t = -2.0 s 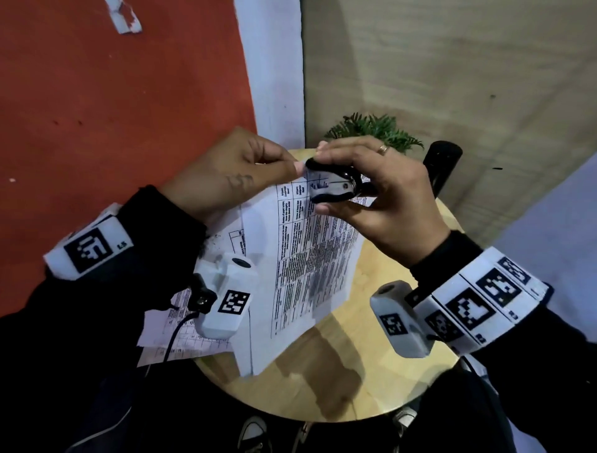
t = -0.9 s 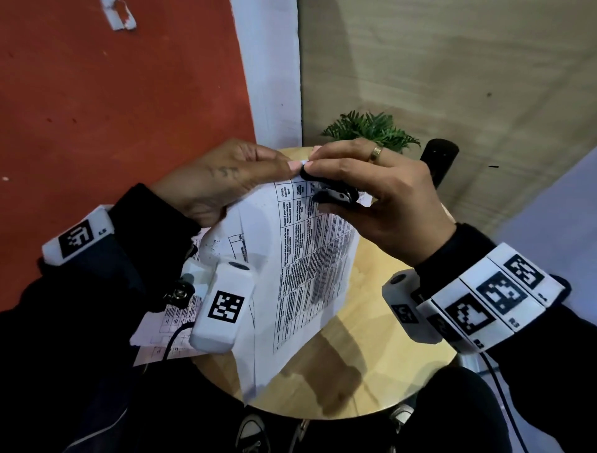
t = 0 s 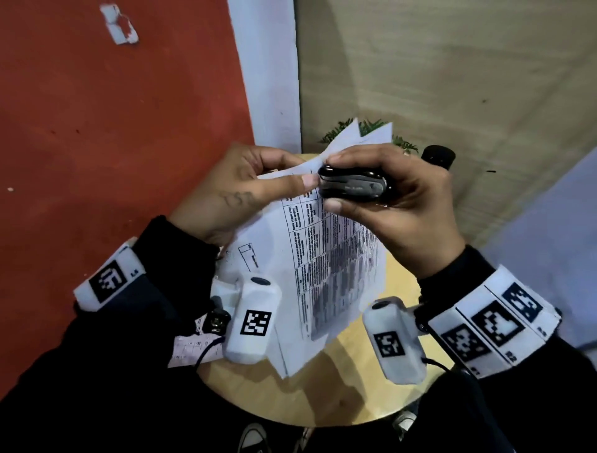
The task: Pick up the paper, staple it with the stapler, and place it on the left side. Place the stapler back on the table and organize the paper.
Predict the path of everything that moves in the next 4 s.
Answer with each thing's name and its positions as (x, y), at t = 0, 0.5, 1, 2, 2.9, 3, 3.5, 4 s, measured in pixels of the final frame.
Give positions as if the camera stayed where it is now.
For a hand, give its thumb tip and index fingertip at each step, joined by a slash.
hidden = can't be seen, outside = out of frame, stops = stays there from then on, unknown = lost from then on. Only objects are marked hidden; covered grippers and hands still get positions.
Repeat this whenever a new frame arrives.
black staple remover: (354, 184) (362, 165) (366, 175) (371, 211) (341, 195) (335, 195) (377, 297) (362, 288)
few printed sheets: (312, 252) (315, 201) (322, 188) (304, 228) (304, 225) (274, 220) (188, 265) (197, 272)
left hand: (322, 188)/(327, 180) (323, 156)/(323, 153) (334, 171)/(330, 176) (283, 188)/(285, 161) (277, 264)/(243, 243) (240, 232)/(219, 226) (156, 247)/(141, 237) (243, 314)/(226, 282)
right hand: (322, 196)/(333, 157) (326, 178)/(344, 146) (337, 172)/(353, 161) (367, 234)/(353, 201) (321, 199)/(334, 193) (317, 199)/(331, 194) (364, 293)/(369, 303) (351, 289)/(363, 299)

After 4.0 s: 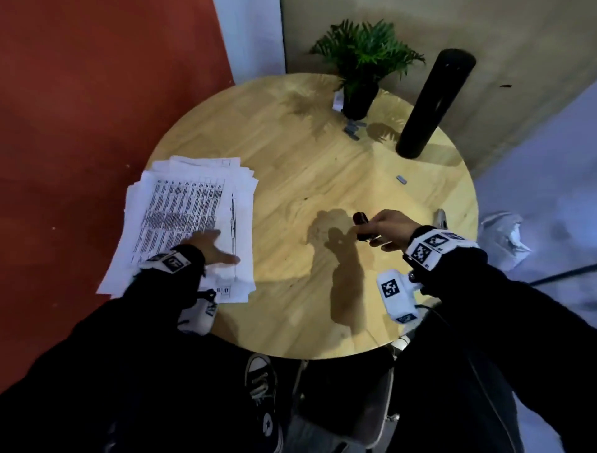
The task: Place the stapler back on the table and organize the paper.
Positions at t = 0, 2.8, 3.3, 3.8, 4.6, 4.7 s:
small waste bin: (343, 397) (340, 366) (347, 365) (349, 364) (361, 363) (368, 363)
left hand: (235, 259)/(213, 228) (336, 276)/(333, 243) (338, 247)/(333, 218) (345, 218)/(335, 190) (347, 290)/(339, 255) (331, 256)/(315, 231)
right hand: (351, 227)/(363, 237) (353, 361)/(345, 364) (356, 361)/(357, 369) (362, 358)/(355, 366) (366, 351)/(362, 357) (368, 354)/(365, 366)

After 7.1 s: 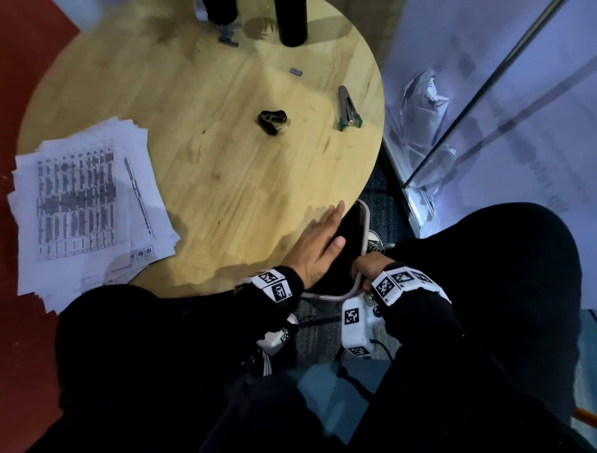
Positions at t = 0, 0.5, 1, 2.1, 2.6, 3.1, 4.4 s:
stack of printed papers: (89, 205) (89, 205) (89, 205) (89, 205) (89, 205) (89, 205) (75, 203)
small waste bin: (340, 262) (319, 266) (313, 264) (333, 262) (286, 280) (227, 303) (227, 303)

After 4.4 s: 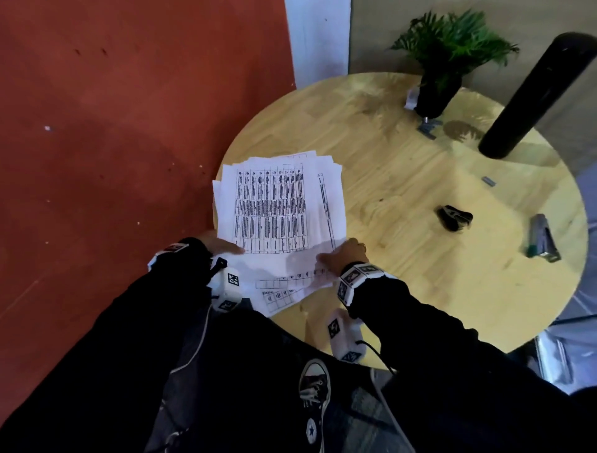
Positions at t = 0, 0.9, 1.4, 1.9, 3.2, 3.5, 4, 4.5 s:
stack of printed papers: (278, 224) (339, 252) (335, 254) (387, 241) (426, 122) (448, 122) (407, 228) (386, 272)
left hand: (257, 247)/(231, 245) (302, 278)/(279, 267) (314, 279)/(282, 269) (350, 232)/(333, 242) (356, 140)/(337, 143) (365, 118)/(370, 108) (315, 250)/(308, 252) (333, 221)/(321, 218)

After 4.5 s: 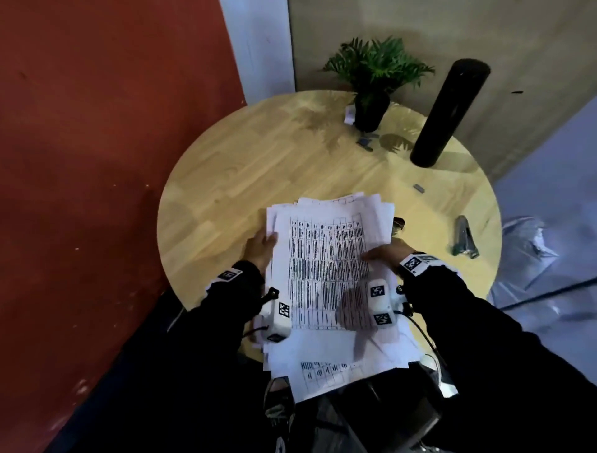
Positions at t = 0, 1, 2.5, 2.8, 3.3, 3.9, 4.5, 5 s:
stack of printed papers: (328, 280) (334, 158) (319, 228) (321, 232) (323, 231) (321, 235) (314, 218) (316, 220)
left hand: (279, 234)/(269, 232) (275, 184)/(269, 159) (224, 166)/(231, 160) (242, 135)/(218, 138) (402, 207)/(359, 138) (374, 209)/(322, 105) (269, 210)/(260, 192) (265, 185)/(242, 182)
right hand: (359, 258)/(368, 251) (384, 185)/(398, 160) (361, 229)/(371, 198) (358, 233)/(366, 203) (356, 235)/(364, 208) (359, 234)/(363, 213) (357, 210)/(376, 186) (369, 197)/(450, 143)

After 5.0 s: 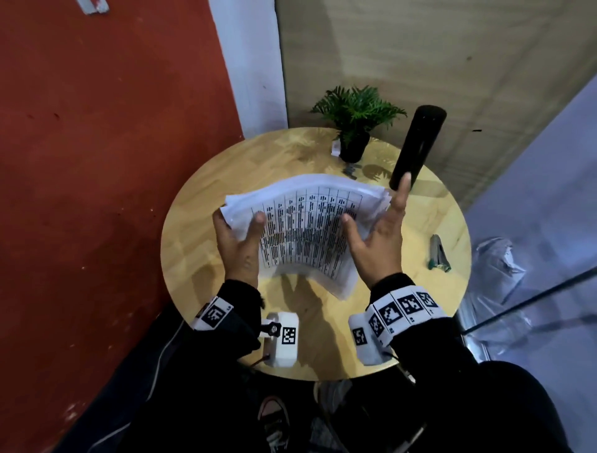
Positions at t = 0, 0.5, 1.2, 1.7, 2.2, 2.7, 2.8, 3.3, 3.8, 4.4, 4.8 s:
stack of printed papers: (303, 232) (301, 234) (309, 213) (305, 224) (304, 232) (307, 235) (305, 234) (299, 293) (299, 300) (301, 295) (303, 238)
grey stapler: (437, 254) (437, 254) (437, 254) (437, 254) (437, 254) (437, 254) (437, 254) (437, 254) (438, 245) (384, 255) (369, 222)
left hand: (263, 202)/(243, 201) (222, 175)/(233, 188) (250, 224)/(233, 209) (269, 233)/(250, 224) (242, 179)/(240, 196) (266, 232)/(243, 215) (254, 233)/(244, 225) (255, 269)/(247, 265) (257, 278)/(241, 274) (259, 274)/(247, 269) (252, 228)/(244, 226)
right hand: (347, 214)/(406, 170) (354, 211)/(369, 180) (357, 231)/(366, 226) (336, 242)/(362, 228) (347, 189)/(376, 155) (357, 234)/(375, 205) (353, 243)/(359, 230) (354, 292)/(352, 288) (425, 255)/(453, 246) (366, 250)/(366, 249) (357, 220)/(363, 222)

